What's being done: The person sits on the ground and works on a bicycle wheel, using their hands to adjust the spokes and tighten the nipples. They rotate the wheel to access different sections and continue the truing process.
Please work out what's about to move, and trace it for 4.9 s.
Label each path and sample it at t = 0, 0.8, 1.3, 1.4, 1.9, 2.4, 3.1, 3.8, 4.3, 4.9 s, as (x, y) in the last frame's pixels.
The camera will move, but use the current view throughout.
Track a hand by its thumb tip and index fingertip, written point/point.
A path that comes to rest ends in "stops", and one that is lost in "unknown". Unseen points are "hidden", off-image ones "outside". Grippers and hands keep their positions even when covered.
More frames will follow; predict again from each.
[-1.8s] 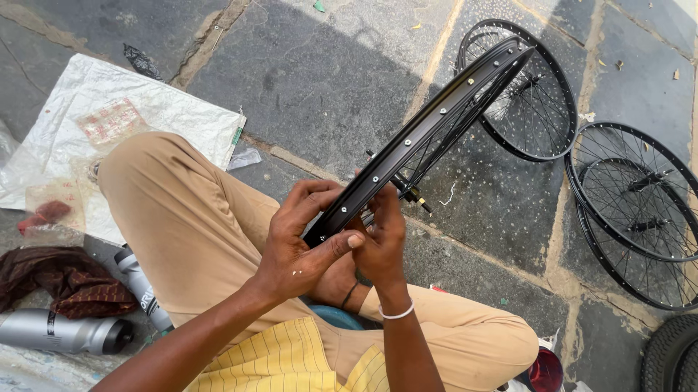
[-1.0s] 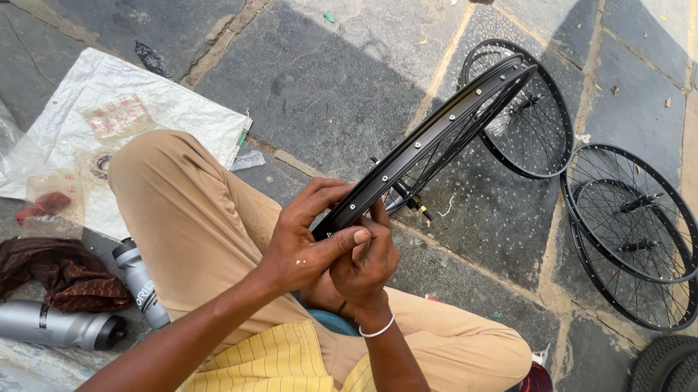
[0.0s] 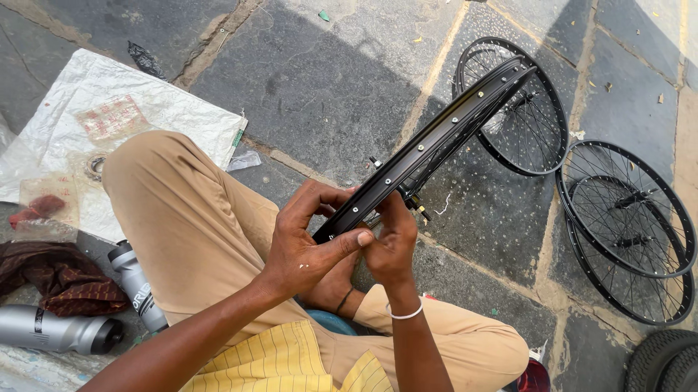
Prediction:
small metal spoke wrench: hidden (374, 216) (371, 213) (373, 214) (377, 214) (381, 215) hidden hidden (358, 227) (371, 220)
left hand: (370, 238)/(356, 192) (362, 228)/(350, 186) (365, 232)/(353, 184) (366, 230)/(350, 185) (375, 240)/(362, 198) (373, 235)/(373, 183) (375, 242)/(377, 205) (394, 223)/(389, 182) (356, 239)/(342, 208) (355, 240)/(341, 189)
right hand: (357, 226)/(363, 191) (365, 225)/(375, 190) (360, 219)/(364, 191) (375, 225)/(376, 212) (374, 222)/(393, 194) (370, 227)/(383, 212) (355, 223)/(382, 217) (392, 219)/(412, 200) (362, 229)/(361, 214) (357, 215)/(377, 199)

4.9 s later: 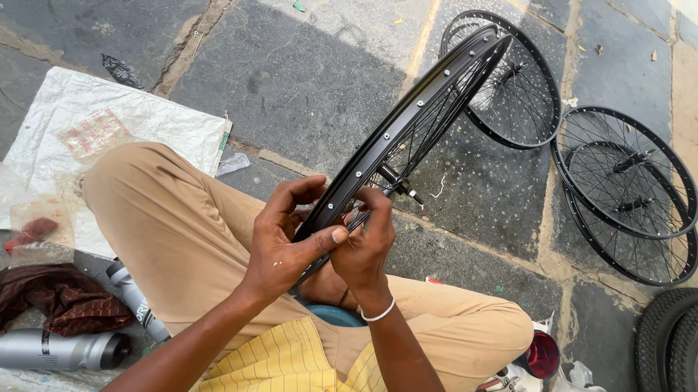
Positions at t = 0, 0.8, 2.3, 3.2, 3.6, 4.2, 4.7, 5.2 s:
black spoked bicycle wheel: (401, 150) (397, 149) (392, 146) (388, 146) (393, 148) (398, 155) (396, 153) (392, 148)
small metal spoke wrench: (356, 212) hidden (349, 213) (353, 211) hidden hidden hidden (379, 180)
left hand: (338, 235)/(321, 184) (342, 238)/(343, 199) (343, 240)/(342, 203) (346, 231)/(346, 192) (358, 247)/(359, 200) (365, 251)/(372, 205) (354, 244)/(351, 192) (370, 199)/(361, 162)
right hand: (341, 208)/(359, 190) (337, 226)/(346, 215) (338, 235)/(358, 196) (341, 217)/(373, 191) (337, 220)/(364, 212) (349, 229)/(369, 215) (343, 222)/(375, 200) (376, 203)/(384, 189)

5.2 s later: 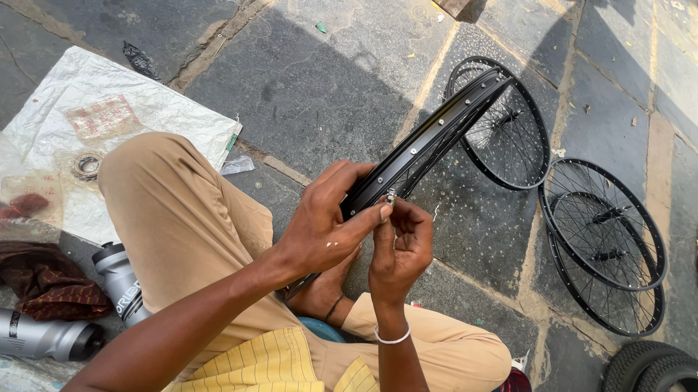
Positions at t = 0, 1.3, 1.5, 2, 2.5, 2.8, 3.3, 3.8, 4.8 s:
black spoked bicycle wheel: (408, 169) (417, 176) (418, 178) (415, 171) (414, 169) (414, 171) (413, 173) (423, 163) (421, 171)
left hand: (385, 212)/(379, 177) (362, 254)/(356, 194) (368, 259)/(372, 208) (359, 242)/(345, 198) (364, 250)/(364, 202) (362, 242)/(350, 197) (362, 252)/(359, 203) (372, 230)/(366, 193) (363, 248)/(371, 213)
right hand: (385, 218)/(393, 206) (347, 231)/(383, 215) (347, 237)/(373, 224) (348, 228)/(380, 217) (344, 230)/(368, 217) (345, 224)/(369, 214) (355, 235)/(367, 204) (377, 216)/(393, 198) (352, 229)/(370, 224)

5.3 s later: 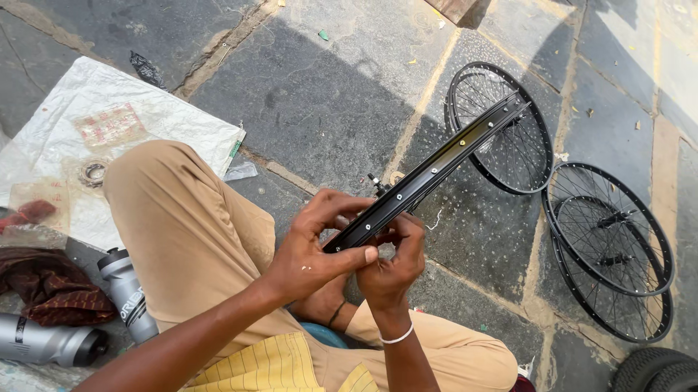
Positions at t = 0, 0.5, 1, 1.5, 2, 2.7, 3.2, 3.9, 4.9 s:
small metal spoke wrench: hidden hidden hidden (384, 231) (378, 230) (369, 229) hidden hidden hidden
left hand: (367, 255)/(370, 207) (369, 249)/(366, 218) (371, 250)/(376, 202) (373, 245)/(360, 204) (410, 217)/(393, 167) (357, 248)/(339, 207) (362, 253)/(360, 212) (367, 263)/(372, 221) (365, 255)/(351, 196)
right hand: (362, 229)/(387, 218) (376, 241)/(376, 211) (369, 228)/(383, 212) (367, 220)/(390, 221) (395, 218)/(393, 212) (360, 231)/(368, 208) (359, 229)/(377, 213) (349, 238)/(368, 233) (359, 235)/(366, 216)

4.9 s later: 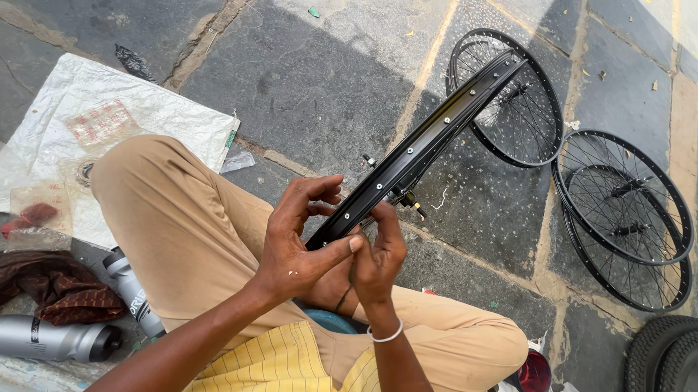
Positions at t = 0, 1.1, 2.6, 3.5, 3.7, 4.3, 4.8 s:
left hand: (359, 238)/(341, 178) (355, 226)/(337, 176) (357, 233)/(341, 200) (369, 245)/(355, 224) (370, 246)/(359, 224) (366, 239)/(348, 202) (372, 246)/(362, 199)
right hand: (353, 217)/(361, 198) (348, 218)/(366, 190) (367, 224)/(372, 201) (355, 221)/(357, 190) (388, 230)/(370, 203) (351, 215)/(373, 220) (355, 233)/(385, 214)

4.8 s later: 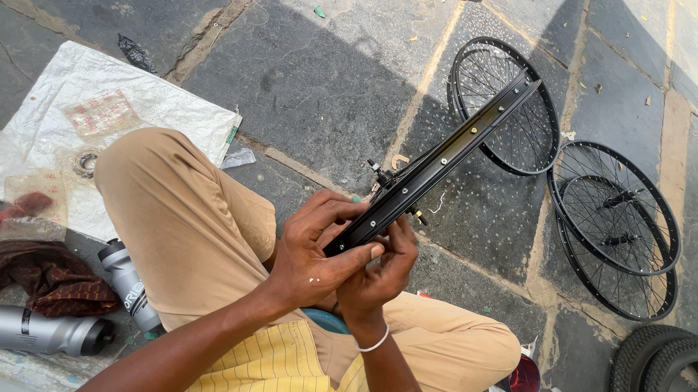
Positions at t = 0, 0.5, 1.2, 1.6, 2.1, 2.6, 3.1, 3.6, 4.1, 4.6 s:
black spoked bicycle wheel: (424, 169) (424, 165) (416, 162) (422, 166) (422, 161) (411, 161) stops
left hand: (377, 251)/(368, 205) (377, 248)/(367, 202) (369, 248)/(367, 209) (378, 256)/(367, 208) (372, 243)/(373, 206) (356, 248)/(333, 206) (359, 256)/(357, 203) (360, 251)/(359, 204) (358, 246)/(342, 194) (362, 247)/(346, 201)
right hand: (359, 238)/(389, 221) (375, 247)/(386, 205) (372, 232)/(401, 202) (375, 231)/(394, 210) (381, 218)/(398, 200) (386, 223)/(374, 206) (352, 235)/(365, 206) (343, 232)/(361, 225) (344, 225)/(378, 213) (346, 227)/(370, 212)

